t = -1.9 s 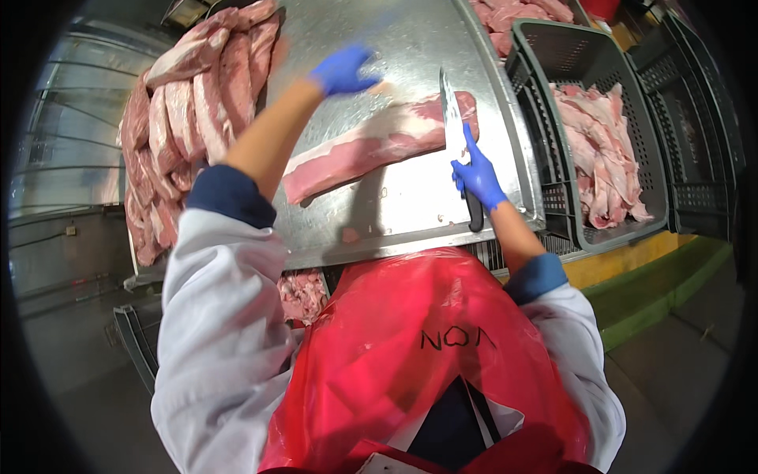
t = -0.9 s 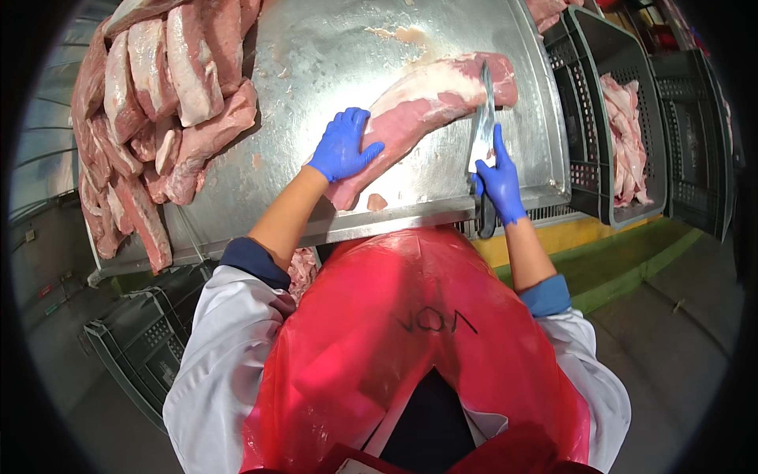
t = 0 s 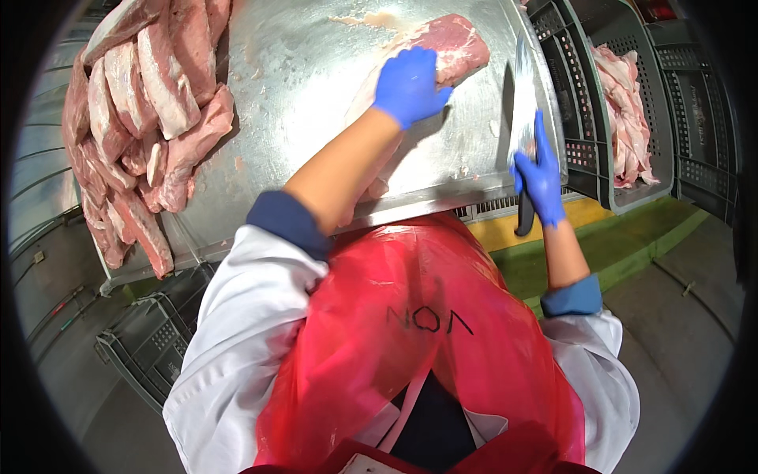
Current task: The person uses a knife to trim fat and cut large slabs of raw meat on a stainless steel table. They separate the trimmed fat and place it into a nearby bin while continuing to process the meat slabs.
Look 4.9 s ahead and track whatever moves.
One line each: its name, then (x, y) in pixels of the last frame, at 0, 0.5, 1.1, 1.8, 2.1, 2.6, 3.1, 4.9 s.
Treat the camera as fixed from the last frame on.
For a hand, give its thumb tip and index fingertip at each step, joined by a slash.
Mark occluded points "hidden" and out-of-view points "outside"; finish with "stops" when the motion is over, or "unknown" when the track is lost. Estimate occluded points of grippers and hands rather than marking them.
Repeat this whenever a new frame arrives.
large knife with black handle: (522, 133) (440, 106) (420, 85) (386, 111) (370, 126) (394, 180) (331, 158) (485, 106)
long pink pork loin: (400, 107) (397, 99) (385, 99) (378, 104) (370, 107) (356, 126) (327, 149) (381, 99)
long strip of pork fat: hidden hidden (399, 52) (369, 74) (343, 89) (277, 112) (227, 152) hidden
left hand: (438, 85)/(421, 71) (414, 47)/(402, 53) (407, 27)/(405, 32) (366, 7)/(371, 16) (326, 4)/(331, 10) (206, 42)/(209, 41) (135, 86)/(139, 95) (310, 158)/(287, 141)
right hand: (514, 159)/(533, 116) (444, 119)/(450, 76) (416, 92)/(419, 53) (389, 125)/(380, 81) (377, 138)/(361, 97) (397, 179)/(370, 142) (348, 168)/(325, 137) (487, 112)/(472, 72)

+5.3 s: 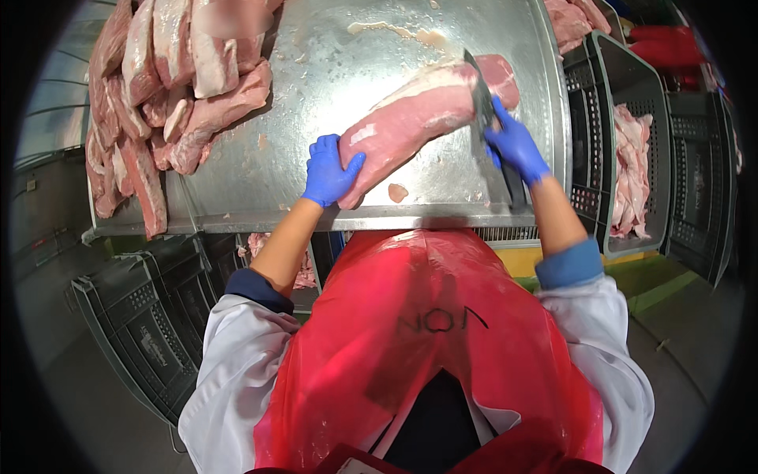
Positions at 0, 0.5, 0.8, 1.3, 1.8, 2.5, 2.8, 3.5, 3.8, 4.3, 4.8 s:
large knife with black handle: (490, 124) (529, 124) (461, 84) (451, 100) (445, 134) (427, 150) (427, 173) (407, 207) (347, 205) (398, 119) (455, 164)
long pink pork loin: (415, 118) (418, 119) (397, 123) (395, 129) (398, 128) (404, 117) (407, 118) (401, 119) (400, 125) (384, 131) (384, 131)
long strip of pork fat: hidden hidden hidden hidden (408, 68) (373, 69) (349, 79) (268, 150) (192, 208) (180, 298) hidden
left hand: (363, 158)/(341, 141) (459, 73)/(435, 61) (437, 61)/(427, 64) (434, 56)/(429, 59) (424, 39)/(418, 42) (361, 15)/(369, 20) (331, 9)/(335, 10) (187, 46)/(198, 30) (82, 234)/(64, 217) (168, 305)/(164, 292) (300, 187)/(284, 166)
right hand: (489, 134)/(494, 100) (523, 138)/(538, 102) (462, 87)/(471, 59) (451, 107)/(453, 75) (447, 133)/(436, 96) (438, 153)/(413, 119) (436, 175)/(407, 139) (415, 209)/(392, 173) (362, 220)/(337, 187) (394, 126)/(397, 86) (450, 183)/(456, 132)

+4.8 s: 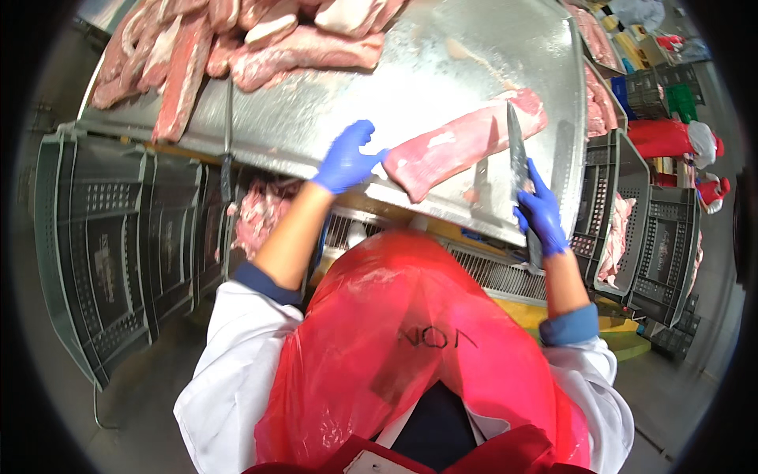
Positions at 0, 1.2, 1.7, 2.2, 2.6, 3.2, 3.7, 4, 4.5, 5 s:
large knife with black handle: (521, 184) (464, 187) (448, 162) (386, 203) (536, 123) (531, 110) (523, 120) (518, 120) (487, 178) (515, 154)
small pink meat trimming: hidden (436, 143) (443, 144) (315, 174) hidden hidden hidden hidden hidden hidden
fatty meat trimming: hidden hidden hidden hidden hidden hidden (515, 96) (529, 97) (557, 71) (343, 120)
left hand: (384, 150)/(372, 126) (439, 135)/(436, 141) (442, 130)/(444, 136) (284, 167)/(287, 162) (405, 120)/(392, 107) (502, 101)/(492, 96) (519, 100)/(507, 97) (530, 100)/(521, 97) (560, 79)/(552, 75) (337, 132)/(341, 119)
right hand: (517, 195)/(526, 162) (466, 187)/(465, 156) (450, 175)/(454, 143) (401, 208)/(388, 169) (531, 120)/(545, 106) (527, 118)/(540, 100) (524, 131)/(523, 107) (514, 131)/(514, 109) (493, 177)/(489, 149) (510, 172)/(520, 142)

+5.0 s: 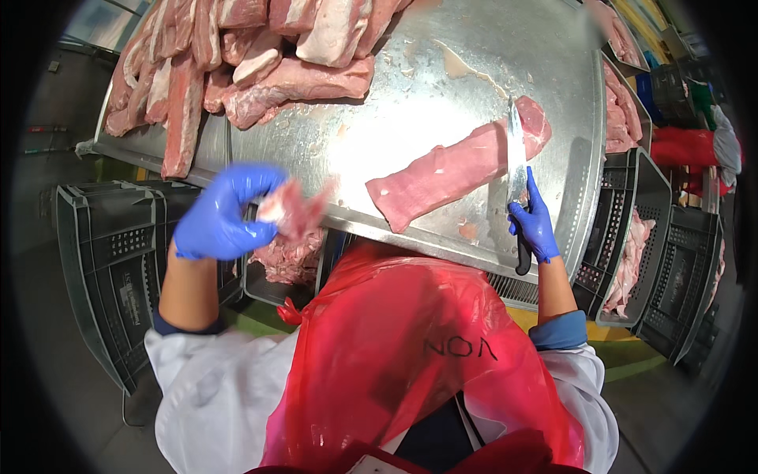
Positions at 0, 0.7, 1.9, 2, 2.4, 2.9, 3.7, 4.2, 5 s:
large knife with black handle: (518, 184) (467, 159) (557, 259) (559, 261) (559, 241) (551, 235) (523, 235) (525, 259) (554, 263)
long pink pork loin: (459, 166) (464, 155) (509, 140) (500, 140) (552, 155) hidden hidden hidden hidden
pork loin with white fat cap: outside outside outside outside outside outside outside outside (451, 148)
cut half of pork loin: hidden (509, 136) (649, 81) (634, 98) hidden hidden hidden hidden hidden
left hand: (285, 228)/(295, 205) (433, 192)/(430, 159) (526, 133)/(513, 96) (500, 152)/(487, 113) (560, 129)/(551, 120) (566, 52)/(555, 19) outside outside (458, 171)/(456, 112)
right hand: (510, 205)/(524, 168) (471, 193)/(479, 158) (550, 282)/(566, 256) (551, 283)/(569, 258) (552, 272)/(572, 246) (548, 265)/(563, 239) (518, 271)/(539, 241) (513, 286)/(542, 264) (546, 290)/(562, 264)

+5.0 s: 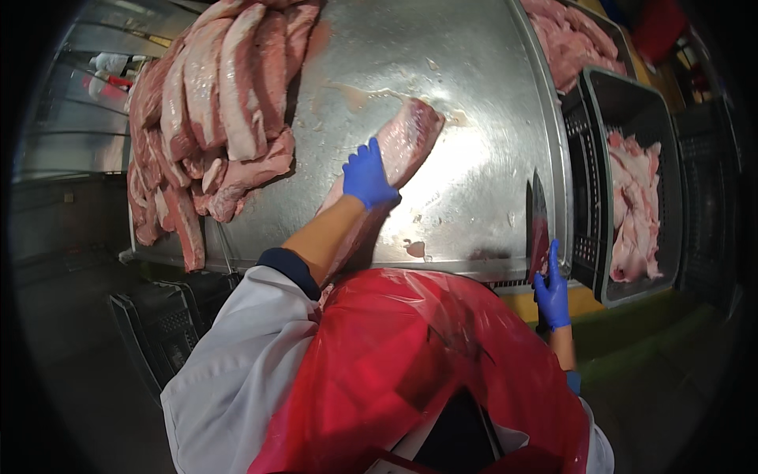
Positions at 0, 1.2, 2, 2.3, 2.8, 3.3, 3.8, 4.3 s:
large knife with black handle: (540, 246) (520, 189) (451, 95) (456, 73) (449, 92) (421, 136) (411, 160) (469, 290)
pork loin with white fat cap: (379, 175) (352, 112) (390, 120) (393, 117) (391, 119) (386, 127) (377, 133) (378, 123)
left hand: (395, 193)/(372, 139) (372, 70)/(360, 58) (419, 82)/(397, 48) (423, 79)/(402, 46) (391, 135)/(380, 95) (395, 118)/(374, 85) (390, 153)/(374, 119) (391, 134)/(356, 104)
right hand: (539, 279)/(551, 244) (518, 203)/(530, 169) (451, 82)/(455, 61) (453, 60)/(456, 41) (445, 92)/(451, 65) (417, 136)/(425, 104) (407, 166)/(415, 131) (475, 311)/(481, 272)

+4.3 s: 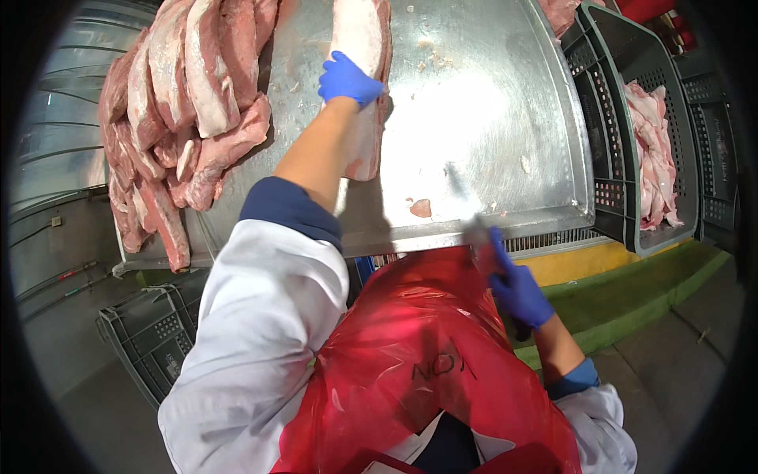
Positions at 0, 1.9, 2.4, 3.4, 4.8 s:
large knife with black handle: (486, 251) (407, 94) (376, 101) (336, 237) (493, 102)
pork loin with white fat cap: (360, 77) (356, 111) (362, 132) (347, 134) (354, 123)
thin ragged strip of meat: hidden (346, 21) (326, 129) (186, 256) hidden
left hand: (376, 87)/(333, 61) outside (328, 142)/(330, 118) (162, 275)/(148, 249) (350, 140)/(333, 110)
right hand: (495, 276)/(498, 229) (405, 102)/(385, 73) (377, 108)/(372, 73) (344, 237)/(310, 207) (501, 127)/(494, 76)

